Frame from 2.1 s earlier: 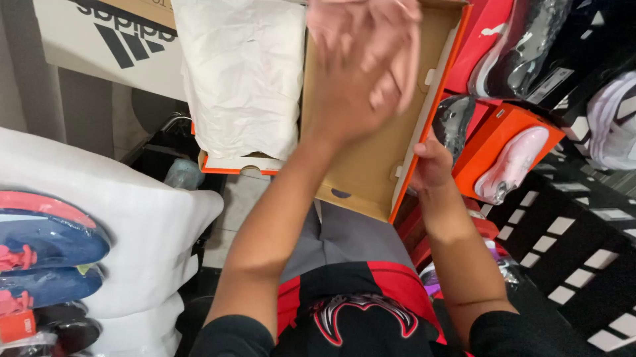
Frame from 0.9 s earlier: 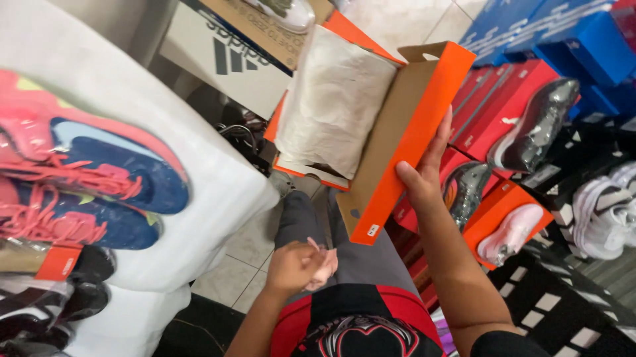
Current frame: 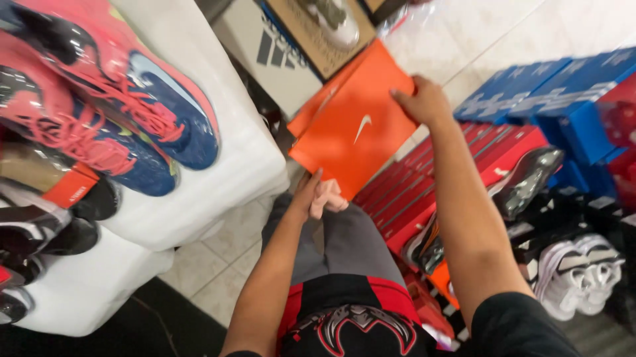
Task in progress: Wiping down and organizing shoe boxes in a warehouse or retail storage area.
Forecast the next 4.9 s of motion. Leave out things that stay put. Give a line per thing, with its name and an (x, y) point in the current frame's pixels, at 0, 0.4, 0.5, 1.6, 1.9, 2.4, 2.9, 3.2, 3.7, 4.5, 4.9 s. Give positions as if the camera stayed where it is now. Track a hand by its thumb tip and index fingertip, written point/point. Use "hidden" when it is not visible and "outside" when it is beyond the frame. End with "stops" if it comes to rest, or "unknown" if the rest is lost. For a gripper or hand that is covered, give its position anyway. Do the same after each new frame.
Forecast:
pink cloth: (328, 197) (295, 273) (280, 286) outside outside (235, 319) (217, 283) (217, 276) (226, 255) (226, 260) (246, 305)
orange Nike shoe box: (358, 127) (380, 242) (368, 271) outside outside (198, 306) (194, 276) (192, 270) (200, 251) stops
left hand: (321, 168)/(320, 163) (306, 244)/(302, 219) (291, 259)/(291, 232) outside outside (215, 311)/(215, 307) (200, 284)/(208, 281) (200, 279)/(205, 276) (211, 257)/(208, 258) (212, 265)/(216, 263) (230, 308)/(236, 304)
right hand: (392, 92)/(405, 84) (441, 207)/(443, 184) (427, 239)/(436, 208) (255, 340)/(253, 293) outside/(227, 322) (232, 285)/(236, 267) (231, 250)/(230, 241) (225, 245)/(224, 235) (227, 230)/(224, 225) (251, 214)/(251, 199) (237, 300)/(236, 295)

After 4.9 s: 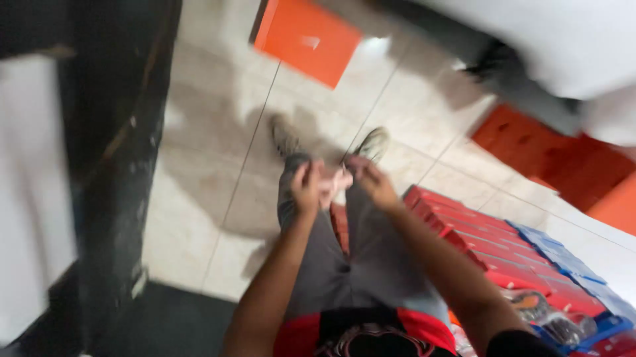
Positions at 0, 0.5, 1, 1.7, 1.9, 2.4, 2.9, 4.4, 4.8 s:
pink cloth: (334, 183) (451, 275) outside outside outside outside outside outside outside
orange Nike shoe box: (616, 203) (616, 203) (616, 203) (616, 203) (616, 203) (635, 196) outside (618, 195) outside
left hand: (314, 165)/(313, 165) (464, 255)/(461, 241) outside/(599, 342) (617, 235)/(599, 217) outside/(595, 172) (623, 183)/(608, 164) outside/(620, 165) (614, 181)/(604, 161) outside/(623, 162)
right hand: (356, 176)/(352, 168) (445, 335)/(506, 300) outside outside/(631, 314) outside outside outside outside outside

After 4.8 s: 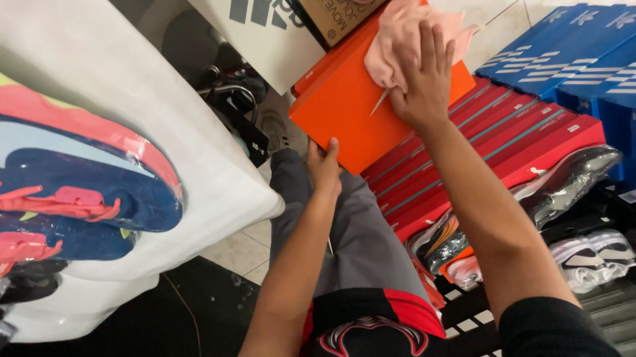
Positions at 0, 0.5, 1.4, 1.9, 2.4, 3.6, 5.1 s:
pink cloth: (407, 42) (398, 25) (455, 59) (406, 107) (388, 117) (436, 77) (433, 94)
orange Nike shoe box: (378, 99) (381, 100) (378, 90) (381, 84) (390, 80) (382, 89) (392, 88)
left hand: (336, 132)/(318, 125) (313, 122)/(291, 111) (309, 129)/(290, 110) (309, 127)/(288, 110) (308, 126)/(286, 111) (312, 126)/(284, 105) (366, 105)/(345, 56)
right hand: (389, 89)/(381, 51) (366, 68)/(371, 24) (411, 83)/(434, 48) (374, 130)/(390, 99) (360, 137)/(380, 107) (396, 100)/(416, 68) (421, 94)/(439, 95)

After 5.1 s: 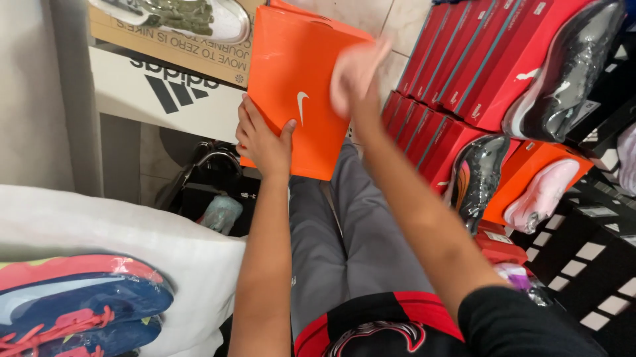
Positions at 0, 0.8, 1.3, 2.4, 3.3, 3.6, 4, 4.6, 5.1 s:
pink cloth: (356, 71) (331, 165) (293, 173) (346, 59) (290, 42) (311, 140) (265, 63) (243, 87) (240, 110)
left hand: (294, 121)/(244, 97) (294, 116)/(242, 97) (293, 116)/(242, 96) (294, 121)/(245, 97) (331, 68)/(327, 37) (346, 163)/(339, 140) (297, 77)/(268, 45) (238, 75)/(252, 103) (236, 115)/(245, 94)
right hand: (341, 80)/(366, 67) (327, 164)/(325, 157) (334, 170)/(324, 151) (320, 79)/(346, 35) (325, 93)/(340, 43) (344, 94)/(343, 38) (324, 99)/(342, 41) (309, 111)/(332, 46) (311, 109)/(335, 46)

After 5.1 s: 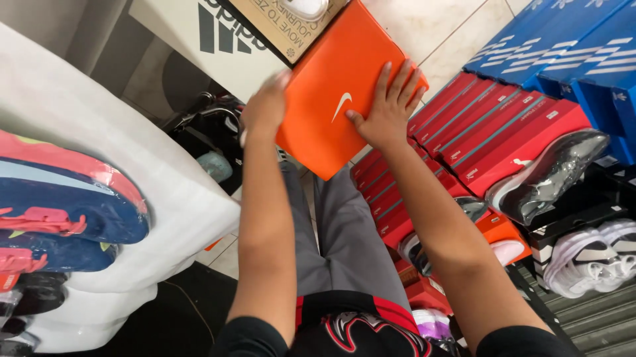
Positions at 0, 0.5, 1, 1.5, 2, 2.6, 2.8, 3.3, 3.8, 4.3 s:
pink cloth: (281, 79) (281, 84) (345, 143) (450, 161) (396, 162) (458, 157) (438, 127) (432, 129) (434, 120) (442, 134)
left hand: (278, 82)/(291, 67) (317, 20)/(328, 38) (328, 147)/(336, 143) (452, 195)/(471, 174) (388, 184)/(386, 160) (460, 188)/(474, 170) (448, 154)/(464, 129) (437, 160)/(449, 138) (437, 162)/(446, 142) (441, 169)/(457, 143)
right hand: (343, 109)/(390, 65) (343, 108)/(390, 63) (391, 156)/(428, 128) (440, 214)/(468, 186) (436, 202)/(455, 181) (441, 201)/(445, 174) (434, 201)/(442, 174) (432, 201)/(437, 176) (451, 201)/(445, 175) (450, 197)/(436, 177)

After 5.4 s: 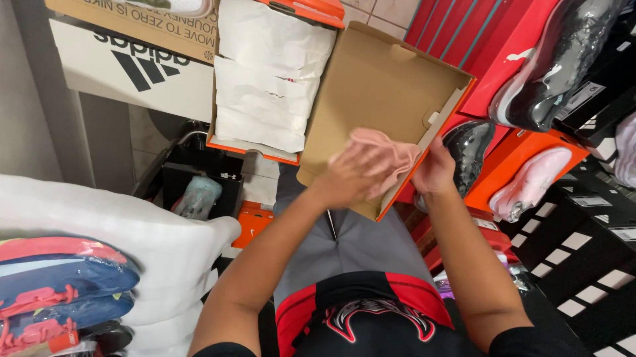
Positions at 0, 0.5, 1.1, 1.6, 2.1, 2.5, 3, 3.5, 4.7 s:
pink cloth: (383, 159) (380, 72) (412, 93) (371, 136) (307, 173) (297, 230) (297, 194) (302, 294) (270, 272)
orange Nike shoe box: (273, 81) (270, 78) (270, 84) (278, 81) (269, 90) (275, 95) (289, 132) (291, 261) (259, 261)
left hand: (383, 187)/(398, 169) (392, 115)/(400, 75) (428, 135)/(441, 108) (366, 164)/(385, 144) (288, 179)/(303, 154) (284, 221)/(288, 213) (269, 183)/(276, 176) (282, 284)/(291, 278) (254, 271)/(257, 270)
right hand: (437, 138)/(409, 123) (432, 141)/(412, 124) (431, 145)/(417, 119) (440, 147)/(422, 122) (402, 179)/(391, 133) (316, 51)/(320, 10) (334, 116)/(338, 92) (308, 280)/(308, 249) (271, 259)/(268, 247)

